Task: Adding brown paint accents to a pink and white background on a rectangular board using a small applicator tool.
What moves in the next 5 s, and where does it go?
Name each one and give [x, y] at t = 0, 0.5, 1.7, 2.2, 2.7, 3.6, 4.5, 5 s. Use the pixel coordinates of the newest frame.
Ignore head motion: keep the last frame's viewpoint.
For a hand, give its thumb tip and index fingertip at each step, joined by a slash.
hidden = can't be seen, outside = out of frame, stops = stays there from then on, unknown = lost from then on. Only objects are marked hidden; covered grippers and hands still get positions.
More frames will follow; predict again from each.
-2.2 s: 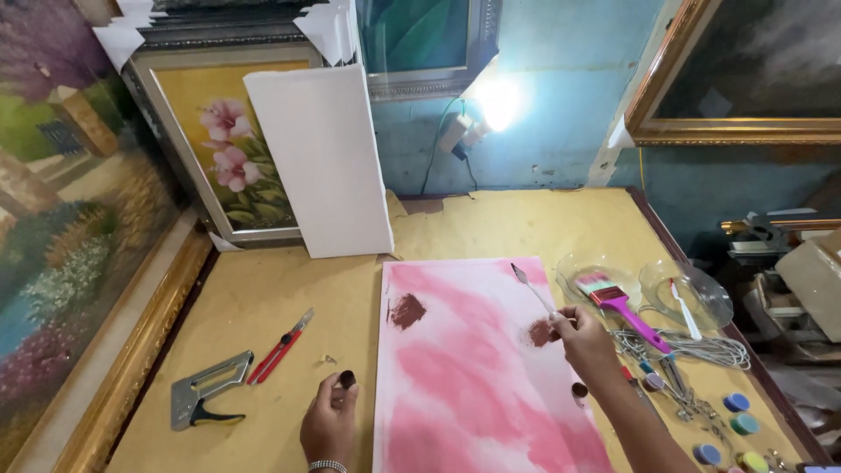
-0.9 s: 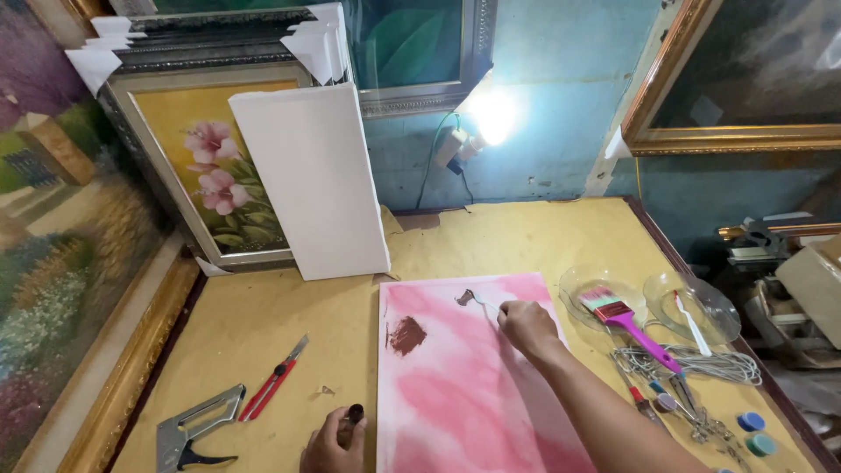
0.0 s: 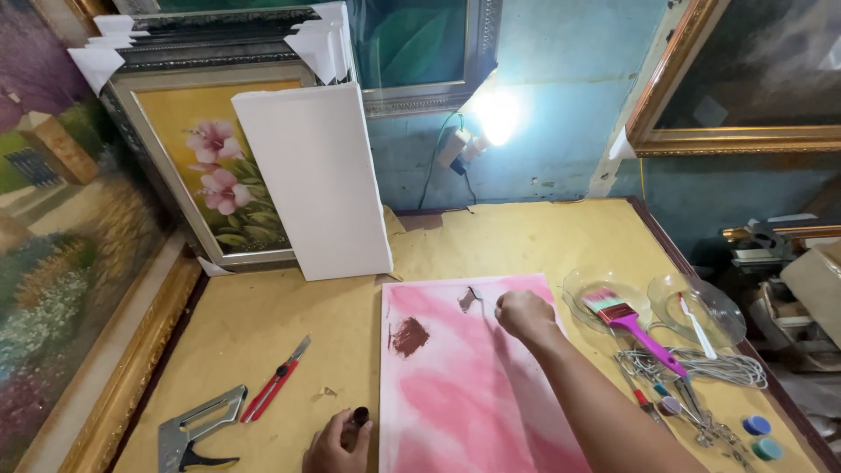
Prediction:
white plastic palette knife: [489, 301] [488, 309] [497, 300] [492, 301] [485, 321] [503, 308] [477, 322] [485, 322]
right hand: [512, 312]/[504, 324] [510, 313]/[506, 322] [520, 315]/[507, 318] [514, 307]/[506, 314] [499, 330]/[498, 335] [520, 317]/[513, 321] [487, 334]/[494, 337] [496, 333]/[493, 347]

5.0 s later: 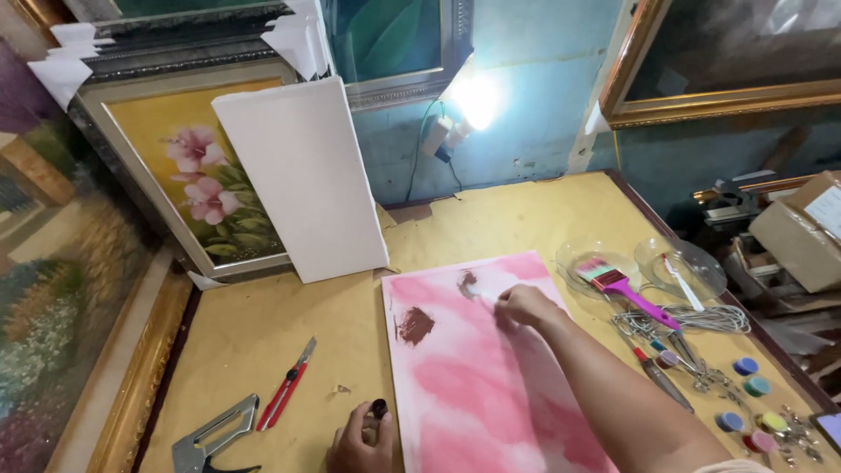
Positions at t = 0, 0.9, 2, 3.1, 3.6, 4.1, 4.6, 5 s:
white plastic palette knife: [490, 298] [593, 437] [586, 423] outside outside outside outside outside
small pot of brown paint: [378, 410] [510, 441] [428, 432] [386, 451] [382, 451] outside outside outside
left hand: [387, 416]/[373, 406] [511, 446]/[508, 434] [439, 439]/[424, 426] [399, 460]/[386, 445] [396, 458]/[384, 445] outside/[349, 470] outside/[354, 472] outside
right hand: [502, 308]/[501, 321] [627, 435]/[618, 430] [623, 448]/[640, 472] outside outside outside outside outside

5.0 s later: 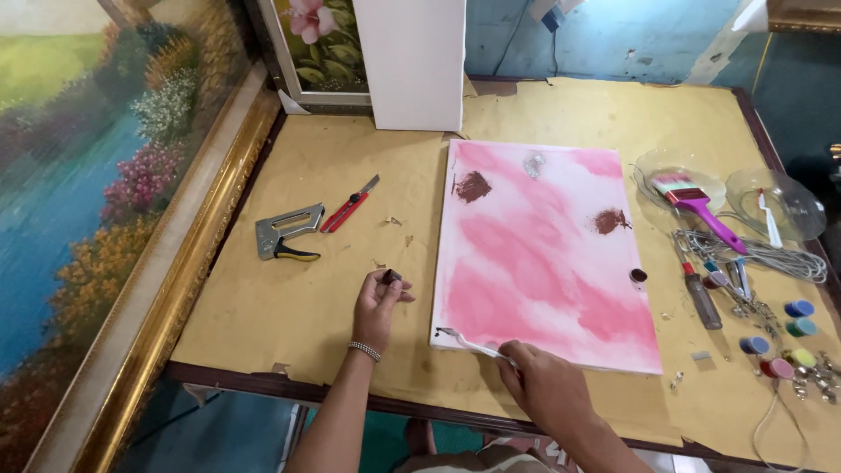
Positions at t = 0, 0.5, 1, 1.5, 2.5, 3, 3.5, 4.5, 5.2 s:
white plastic palette knife: [478, 348] [527, 328] [587, 348] [587, 351] [574, 349] [582, 331] [595, 331] [580, 345] [601, 336]
small pot of brown paint: [390, 277] [393, 279] [405, 283] stops
left hand: [397, 281]/[395, 276] [403, 282]/[398, 277] [414, 289]/[409, 282] stops
right hand: [501, 362]/[506, 361] [545, 350]/[546, 352] [609, 377]/[612, 376] [604, 377]/[611, 377] [592, 373]/[581, 355] [594, 353]/[585, 338] [617, 352]/[605, 342] [600, 365]/[586, 355] [624, 357]/[612, 350]

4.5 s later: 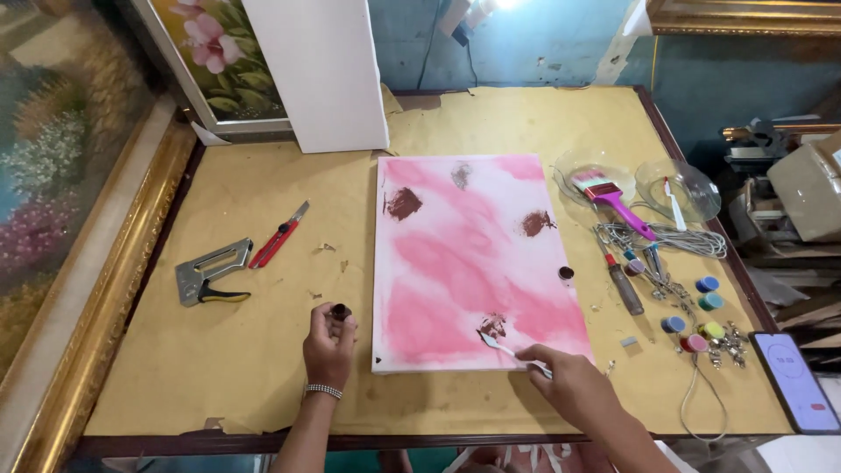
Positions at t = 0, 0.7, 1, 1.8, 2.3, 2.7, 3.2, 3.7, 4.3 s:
white plastic palette knife: [513, 353] [531, 341] [532, 345] [522, 334] [405, 375] [411, 359] [410, 363] [409, 372] [407, 376]
right hand: [531, 371]/[520, 361] [553, 359]/[544, 353] [552, 365]/[543, 358] [539, 351]/[531, 342] [423, 385]/[414, 376] [434, 370]/[424, 361] [432, 372]/[421, 362] [435, 381]/[421, 373] [432, 385]/[418, 377]

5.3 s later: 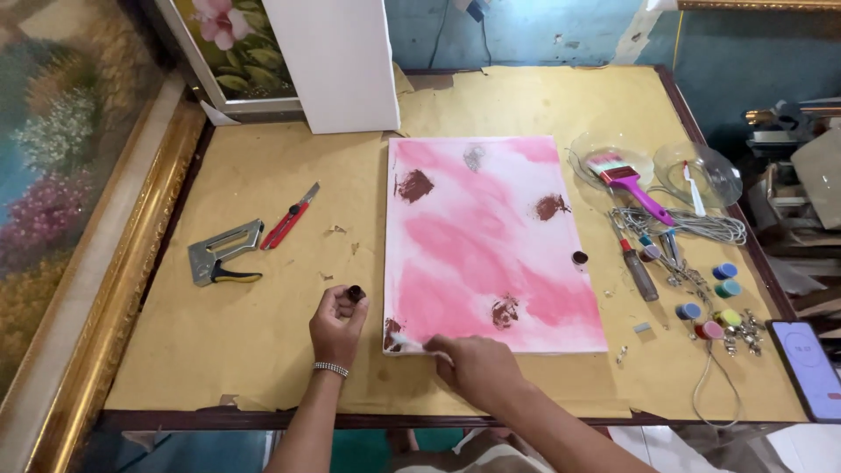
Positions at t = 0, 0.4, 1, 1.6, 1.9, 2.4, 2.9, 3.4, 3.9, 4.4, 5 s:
white plastic palette knife: [422, 346] [469, 344] [590, 307] [533, 319] [539, 313] [540, 325] [529, 333] [506, 303] [489, 302] [484, 250] [420, 255]
small pot of brown paint: [353, 294] [353, 294] [362, 271] [362, 270] [365, 271] [368, 269] [371, 269] [422, 288] [444, 296] [364, 269] [361, 275]
left hand: [365, 301]/[351, 292] [365, 302]/[353, 292] [371, 278]/[359, 269] [371, 277]/[361, 269] [374, 277]/[363, 269] [378, 278]/[366, 270] [379, 276]/[369, 268] [425, 293]/[426, 282] [437, 302]/[447, 289] [373, 279]/[359, 265] [369, 285]/[358, 273]
right hand: [438, 359]/[428, 348] [486, 362]/[476, 349] [604, 333]/[595, 317] [547, 345]/[540, 329] [559, 337]/[548, 323] [560, 339]/[546, 335] [550, 349]/[540, 341] [536, 316]/[520, 305] [518, 313]/[503, 304] [511, 264]/[498, 266] [436, 270]/[429, 256]

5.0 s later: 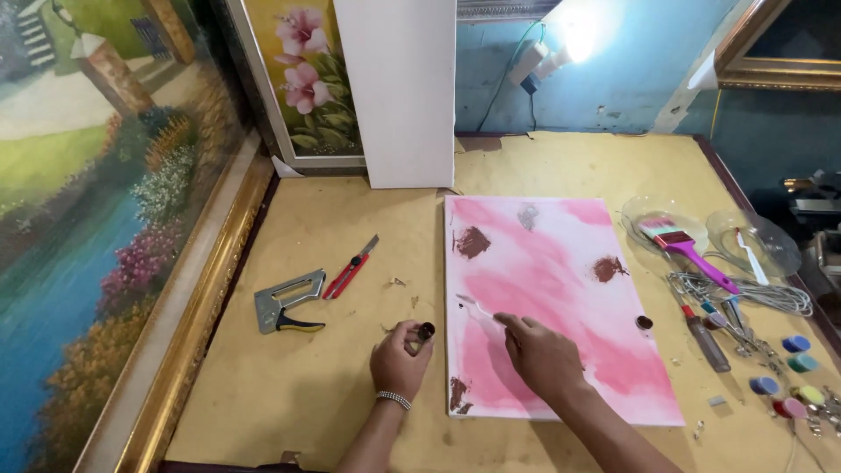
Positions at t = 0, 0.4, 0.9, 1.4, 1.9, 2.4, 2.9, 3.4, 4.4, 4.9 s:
white plastic palette knife: [490, 315] [488, 314] [491, 317] [482, 302] [488, 289] [497, 311] [485, 313] [477, 299] [486, 310] [489, 308]
right hand: [507, 332]/[498, 317] [501, 324]/[490, 313] [507, 327]/[496, 321] [498, 312]/[484, 309] [502, 298]/[490, 295] [514, 314]/[501, 311] [500, 317]/[490, 313] [491, 298]/[478, 300] [504, 313]/[491, 311] [501, 313]/[491, 314]

